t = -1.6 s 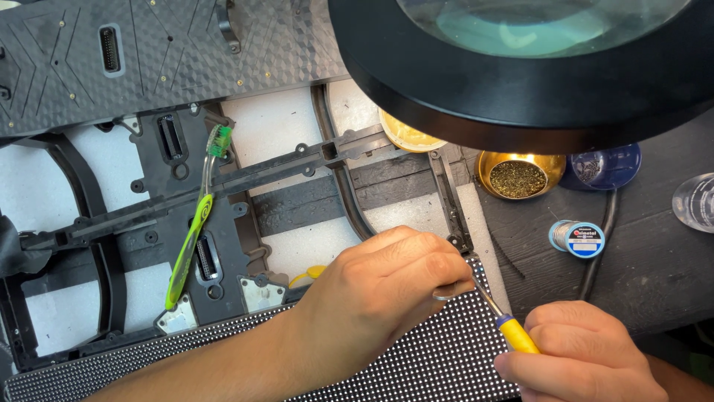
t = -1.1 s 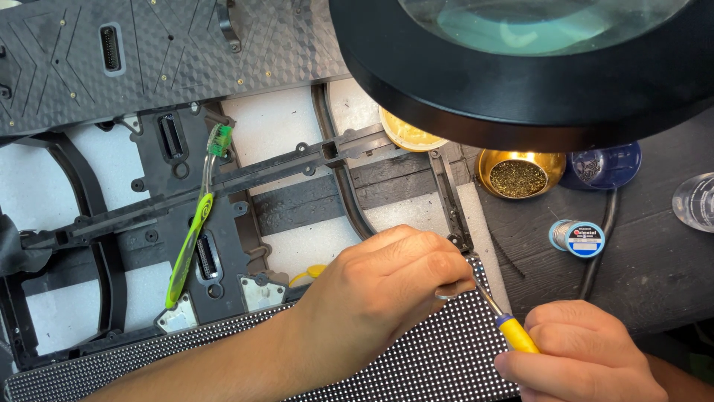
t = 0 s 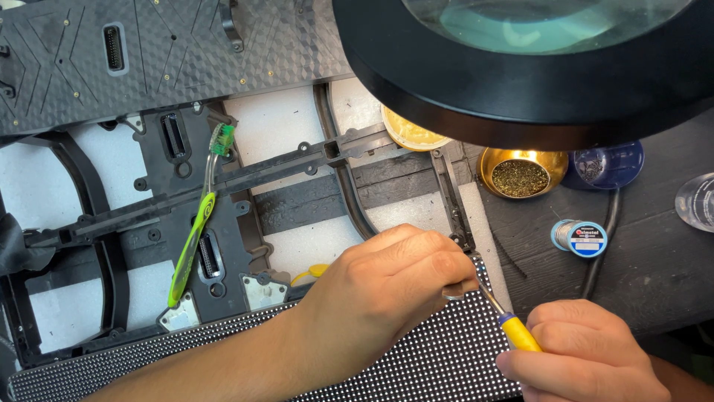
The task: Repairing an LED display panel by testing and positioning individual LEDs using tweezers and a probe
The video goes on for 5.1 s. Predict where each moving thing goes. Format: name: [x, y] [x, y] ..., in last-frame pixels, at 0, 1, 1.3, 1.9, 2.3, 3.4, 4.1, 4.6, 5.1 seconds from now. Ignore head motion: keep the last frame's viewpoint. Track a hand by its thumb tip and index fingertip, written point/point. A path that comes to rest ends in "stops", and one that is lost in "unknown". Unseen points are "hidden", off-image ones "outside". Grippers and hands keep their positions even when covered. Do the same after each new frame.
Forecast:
yellow and blue soldering iron: [520, 335] [519, 335] [519, 334] [519, 335] [518, 334] [538, 338] [541, 339] [544, 342] outside
black tweezers: [455, 294] [459, 292] [462, 292] [463, 292] [463, 292] [461, 293] [453, 288] [418, 265] outside
left hand: [460, 285]/[467, 286] [461, 285]/[471, 285] [465, 285]/[470, 283] [466, 287]/[471, 284] [467, 290]/[471, 286] [466, 288]/[472, 285] [470, 289]/[471, 284] [453, 277]/[455, 245] outside
right hand: [516, 381]/[507, 359] [515, 381]/[508, 359] [514, 376]/[508, 357] [515, 377]/[508, 358] [513, 377]/[506, 356] [524, 376]/[520, 362] [530, 381]/[520, 366] [537, 386]/[524, 367] outside

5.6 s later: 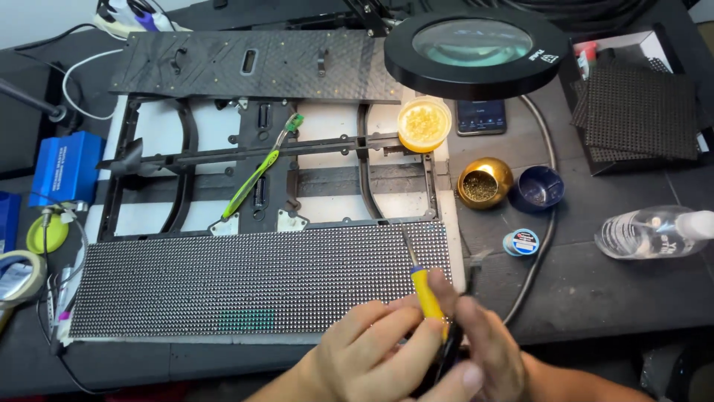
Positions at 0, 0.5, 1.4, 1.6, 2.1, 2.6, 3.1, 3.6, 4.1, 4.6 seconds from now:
yellow and blue soldering iron: [430, 301] [406, 256] [425, 257] [422, 257] [420, 251] [478, 229] [586, 299] [494, 252] [465, 245] [458, 238]
black tweezers: [453, 341] [534, 196] [488, 176] [488, 186] [493, 199] [458, 193] [421, 187] [384, 181] [402, 183] [399, 192]
left hand: [432, 326]/[472, 369] [403, 305]/[404, 279] [429, 271]/[425, 259] [428, 269]/[423, 259] [428, 270]/[422, 255] [449, 289]/[452, 270] [447, 310]/[441, 303] [417, 192]/[428, 181] [418, 192]/[421, 174] [419, 193]/[419, 180]
right hand: [474, 369]/[468, 314] [504, 195]/[502, 174] [465, 192]/[456, 182] [464, 197]/[452, 189] [465, 209]/[456, 196] [483, 305]/[462, 261] [492, 354]/[526, 330] [470, 279]/[492, 285] [458, 266]/[450, 261] [452, 257]/[444, 256]

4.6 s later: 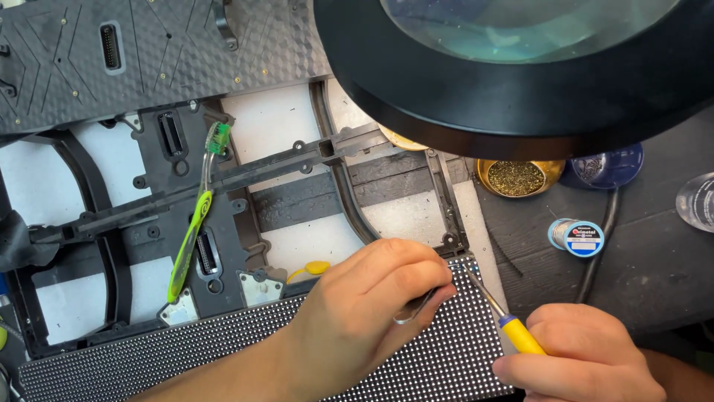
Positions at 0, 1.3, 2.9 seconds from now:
black tweezers: [416, 305] [428, 319] [429, 322]
left hand: [451, 296]/[447, 278] [459, 310]/[459, 292] [457, 305]/[457, 290]
right hand: [522, 393]/[500, 364] outside/[533, 397] [503, 392]/[498, 366]

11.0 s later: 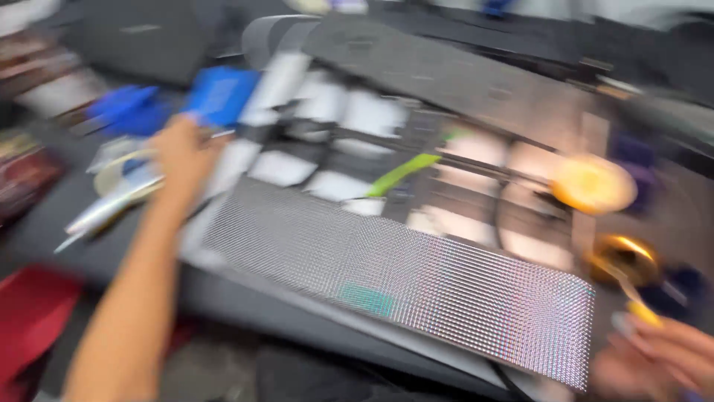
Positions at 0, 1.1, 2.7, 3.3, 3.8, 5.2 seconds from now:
yellow and blue soldering iron: [645, 315] [691, 293] hidden [659, 314] [641, 315] [609, 312]
black tweezers: [214, 135] [204, 141] hidden [571, 221] [591, 219] [583, 238]
left hand: [222, 138]/[210, 140] [225, 138]/[209, 139] [196, 132]/[192, 136] [605, 238]/[612, 246] [608, 227]/[619, 227] [604, 239]/[601, 239]
right hand: [681, 368]/[640, 349] [687, 279]/[647, 279] unknown

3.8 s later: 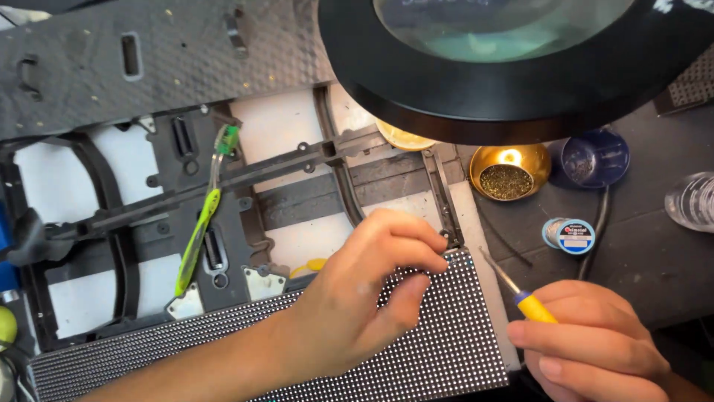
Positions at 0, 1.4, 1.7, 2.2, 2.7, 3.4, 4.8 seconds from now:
yellow and blue soldering iron: [538, 312] [501, 322] [498, 321] [497, 321] [497, 322] [500, 323] [509, 323]
black tweezers: [393, 276] [398, 306] stops
left hand: [420, 280]/[440, 262] [425, 295]/[434, 271] [424, 297]/[436, 270] [426, 299]/[435, 274] [429, 295]/[435, 274] [431, 286]/[431, 274] [434, 289]/[434, 272]
right hand: [535, 361]/[555, 363] [500, 355]/[480, 340] [500, 358]/[479, 338] [497, 355]/[476, 340] [493, 353]/[473, 339] [493, 354]/[478, 340] [505, 355]/[486, 341]

